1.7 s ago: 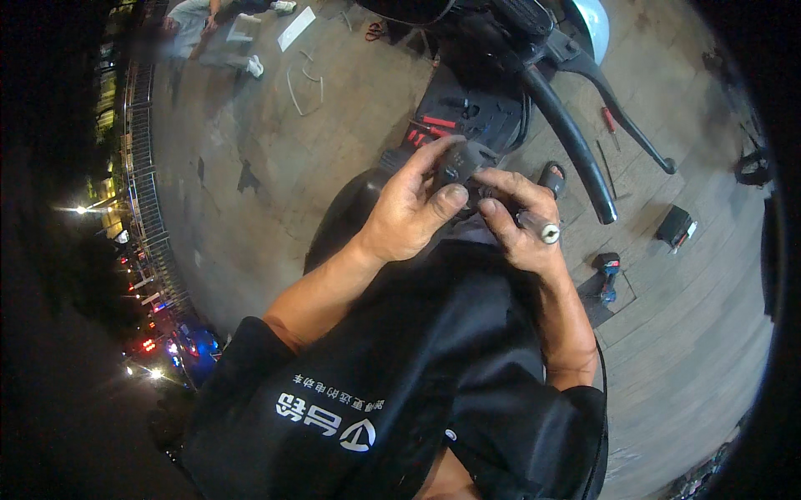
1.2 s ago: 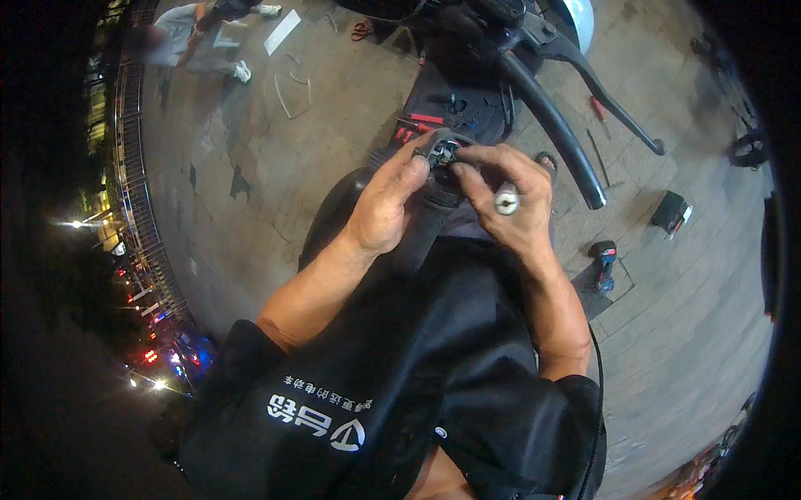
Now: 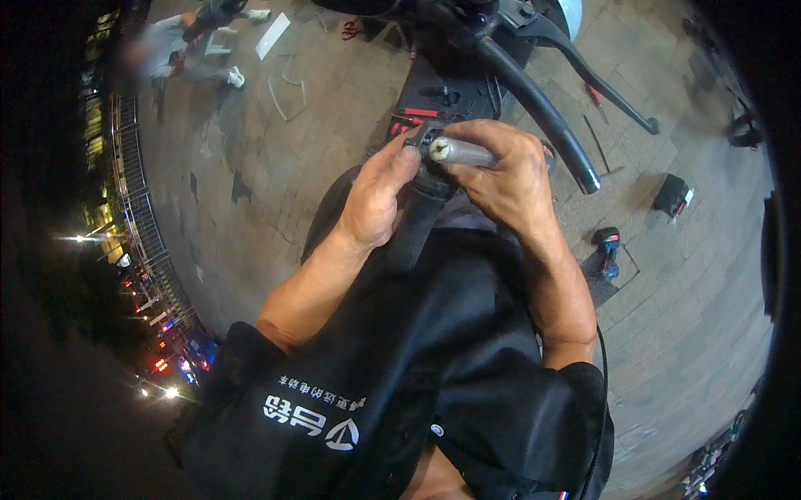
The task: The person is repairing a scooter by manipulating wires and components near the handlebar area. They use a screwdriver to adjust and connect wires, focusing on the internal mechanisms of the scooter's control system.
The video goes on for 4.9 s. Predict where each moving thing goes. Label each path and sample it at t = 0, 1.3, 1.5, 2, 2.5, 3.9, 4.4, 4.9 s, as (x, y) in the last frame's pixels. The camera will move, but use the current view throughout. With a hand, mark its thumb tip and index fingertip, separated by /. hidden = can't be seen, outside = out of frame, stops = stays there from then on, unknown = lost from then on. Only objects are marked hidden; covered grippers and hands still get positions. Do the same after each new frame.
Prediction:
clear-handled screwdriver: (481, 156) (493, 158) (495, 161) (485, 153) (516, 153) (503, 194) (499, 201) (491, 211)
left hand: (407, 150)/(440, 133) (421, 167)/(434, 131) (424, 169)/(436, 130) (427, 164)/(434, 127) (418, 155)/(434, 126) (406, 171)/(430, 124) (401, 177)/(409, 125) (395, 175)/(405, 124)
right hand: (448, 161)/(451, 130) (447, 161)/(450, 151) (445, 164)/(452, 156) (451, 154)/(453, 154) (469, 155)/(465, 158) (466, 180)/(467, 169) (461, 181)/(464, 171) (453, 187)/(455, 178)

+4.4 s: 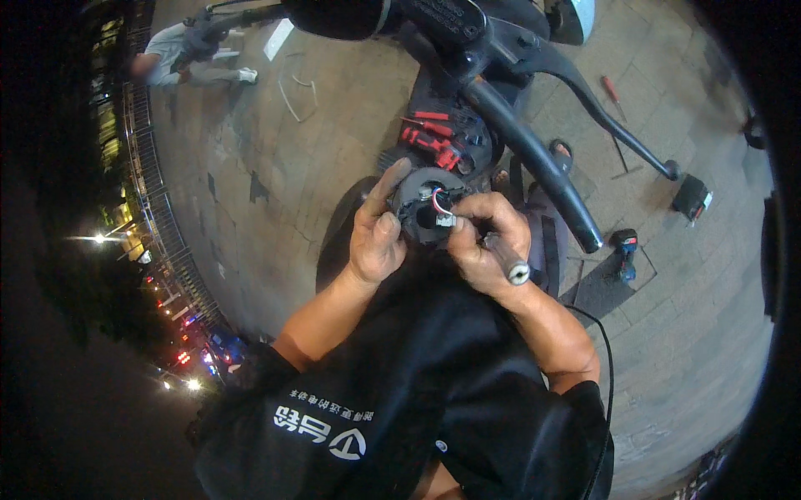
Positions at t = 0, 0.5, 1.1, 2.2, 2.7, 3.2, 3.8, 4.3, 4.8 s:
black throttle grip with switch housing: (423, 212) (421, 220) (421, 221) (435, 228) (438, 228) (439, 228) (431, 225) stops
clear-handled screwdriver: (494, 242) (486, 255) (480, 270) (523, 224) (525, 222) (524, 221) (517, 231) (520, 224) (520, 219)
left hand: (390, 224)/(402, 157) (383, 224)/(398, 157) (389, 226)/(407, 156) (406, 210)/(427, 159) (409, 210)/(426, 158) (409, 212)/(425, 160) (399, 231)/(417, 163) (401, 226)/(418, 163) (400, 221)/(420, 166)
right hand: (455, 220)/(457, 212) (447, 228)/(447, 221) (439, 233)/(436, 217) (478, 204)/(464, 200) (478, 199)/(470, 187) (473, 211)/(469, 193) (454, 227)/(458, 208) (454, 218)/(459, 206) (458, 217)/(458, 203)

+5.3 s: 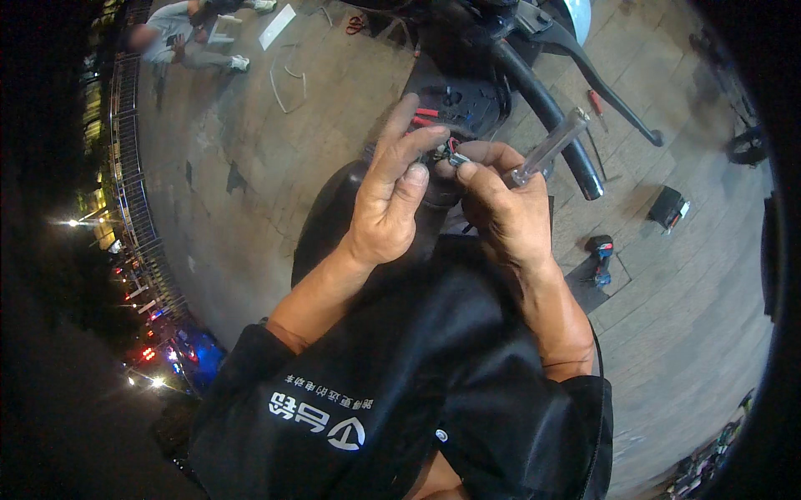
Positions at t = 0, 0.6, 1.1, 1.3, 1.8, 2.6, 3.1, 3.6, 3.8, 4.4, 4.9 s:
clear-handled screwdriver: (521, 174) (513, 190) (473, 133) (474, 137) (529, 209) (538, 213) (512, 230) (528, 216) (525, 216) (514, 227) (501, 238)
left hand: (419, 173)/(430, 126) (417, 174)/(417, 118) (424, 177)/(422, 126) (411, 162)/(416, 117) (408, 173)/(424, 113) (437, 182)/(442, 112) (425, 180)/(431, 112) (424, 179)/(431, 113) (427, 179)/(434, 112) (427, 186)/(432, 116) (419, 194)/(423, 120)
right hand: (463, 168)/(458, 158) (455, 170)/(457, 154) (450, 130)/(453, 108) (454, 138)/(452, 115) (498, 206)/(500, 189) (505, 195)/(506, 187) (480, 212)/(478, 198) (493, 194)/(499, 186) (493, 196)/(497, 184) (489, 206)/(482, 195) (475, 220)/(468, 211)

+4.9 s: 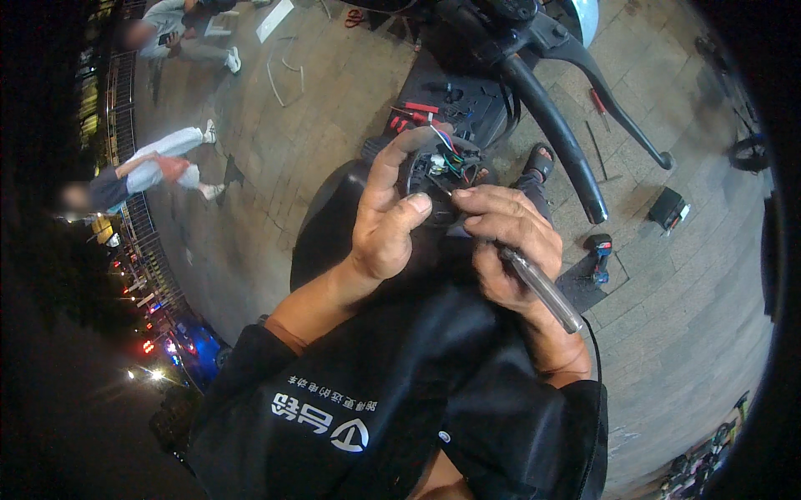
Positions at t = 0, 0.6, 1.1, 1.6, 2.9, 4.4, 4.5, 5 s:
clear-handled screwdriver: (504, 251) (508, 245) (498, 249) (522, 238) (506, 235) (530, 233) (529, 234) (535, 227)
left hand: (421, 204)/(427, 126) (418, 197)/(424, 118) (415, 194)/(417, 117) (418, 189)/(422, 115) (415, 185)/(412, 117) (427, 193)/(418, 124) (426, 190)/(421, 130) (427, 181)/(436, 137)
right hand: (478, 232)/(472, 224) (482, 220)/(477, 213) (474, 227)/(466, 219) (490, 212)/(487, 205) (477, 213)/(479, 200) (494, 210)/(495, 202) stops

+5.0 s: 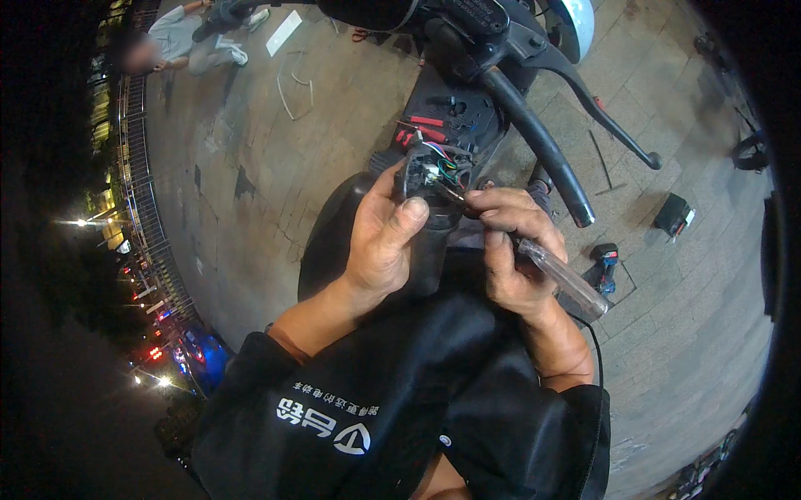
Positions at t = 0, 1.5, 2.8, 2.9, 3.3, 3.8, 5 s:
left hand: (420, 203)/(431, 160) (408, 198)/(433, 170) (421, 206)/(423, 154) (420, 207)/(423, 154) (419, 209)/(427, 160) (416, 204)/(434, 167) (403, 197)/(433, 177)

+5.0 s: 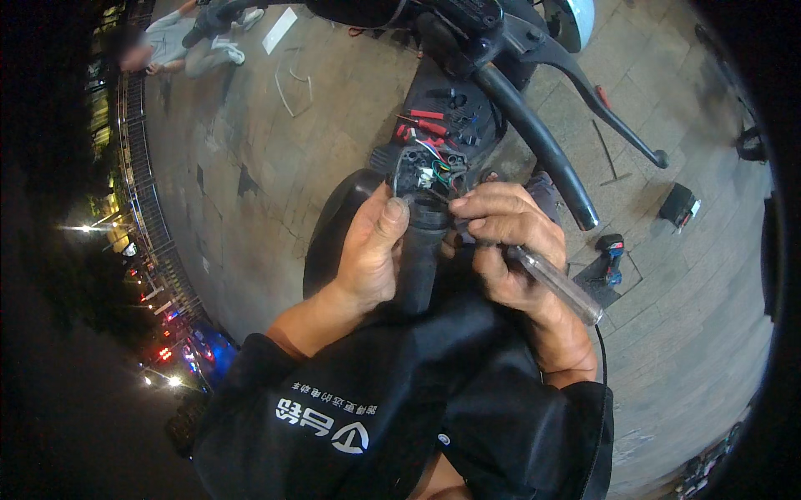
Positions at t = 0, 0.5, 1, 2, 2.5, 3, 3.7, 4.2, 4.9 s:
black throttle grip with switch housing: (425, 215) (426, 214) (429, 211) (466, 232) (457, 233) stops
clear-handled screwdriver: (513, 251) (516, 245) (522, 244) (538, 233) (566, 269) (578, 265) (575, 245) (560, 272) (572, 311)
left hand: (396, 206)/(429, 180) (404, 211)/(425, 177) (409, 209)/(426, 170) (456, 215)/(477, 174) (464, 240)/(485, 192) (467, 241)/(482, 195) (460, 249)/(473, 191) (463, 245)/(482, 187) (445, 222)/(483, 191)
right hand: (481, 233)/(477, 228) (485, 229)/(482, 223) (487, 228)/(489, 224) (501, 229)/(502, 199) (551, 262)/(537, 228) (565, 249)/(564, 228) (552, 232)/(548, 215) (541, 254)/(531, 236) (568, 305)/(561, 264)

